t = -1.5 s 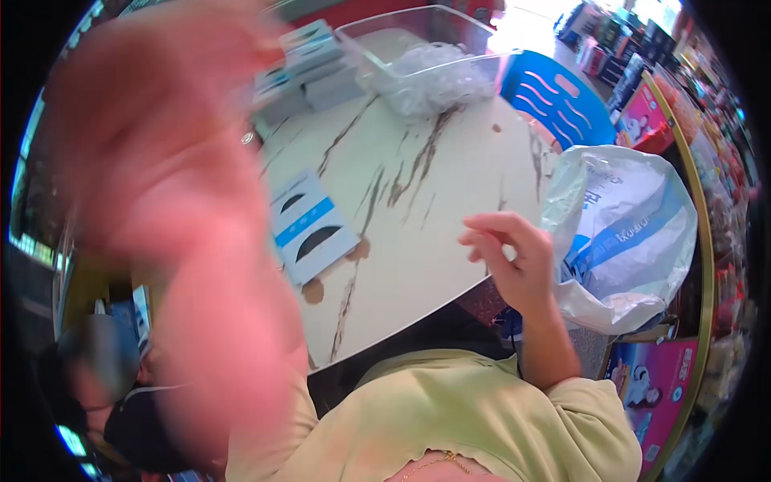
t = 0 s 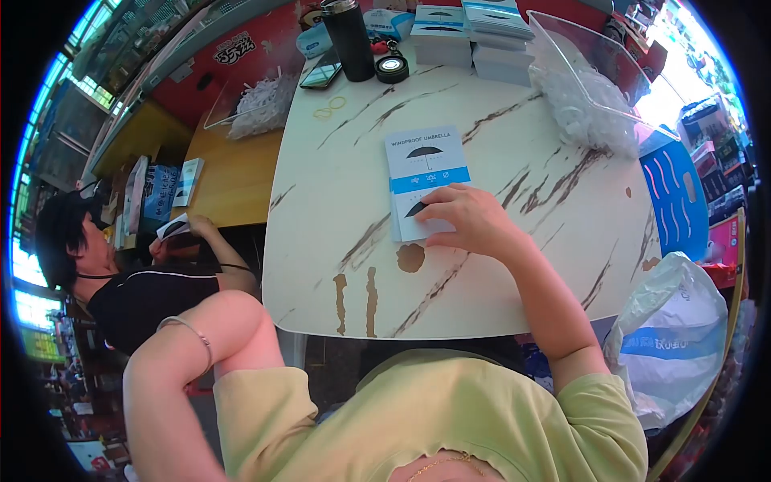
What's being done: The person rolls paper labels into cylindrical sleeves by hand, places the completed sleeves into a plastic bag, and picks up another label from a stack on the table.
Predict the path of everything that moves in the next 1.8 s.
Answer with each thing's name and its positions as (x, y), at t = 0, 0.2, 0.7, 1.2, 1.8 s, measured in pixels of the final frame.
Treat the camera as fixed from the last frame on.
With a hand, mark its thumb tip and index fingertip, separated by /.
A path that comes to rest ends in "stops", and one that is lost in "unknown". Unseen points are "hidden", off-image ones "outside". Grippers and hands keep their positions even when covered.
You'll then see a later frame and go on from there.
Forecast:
white and blue umbrella paper label: (429, 180) (428, 178) (458, 112) (462, 195) (426, 128)
left hand: outside (208, 410)/(246, 417) (420, 183)/(425, 182) (392, 190)/(411, 190) (397, 178)/(404, 176)
right hand: (435, 240)/(427, 219) (434, 234)/(428, 218) (530, 138)/(524, 131) (515, 134)/(509, 120) (436, 167)/(436, 141)

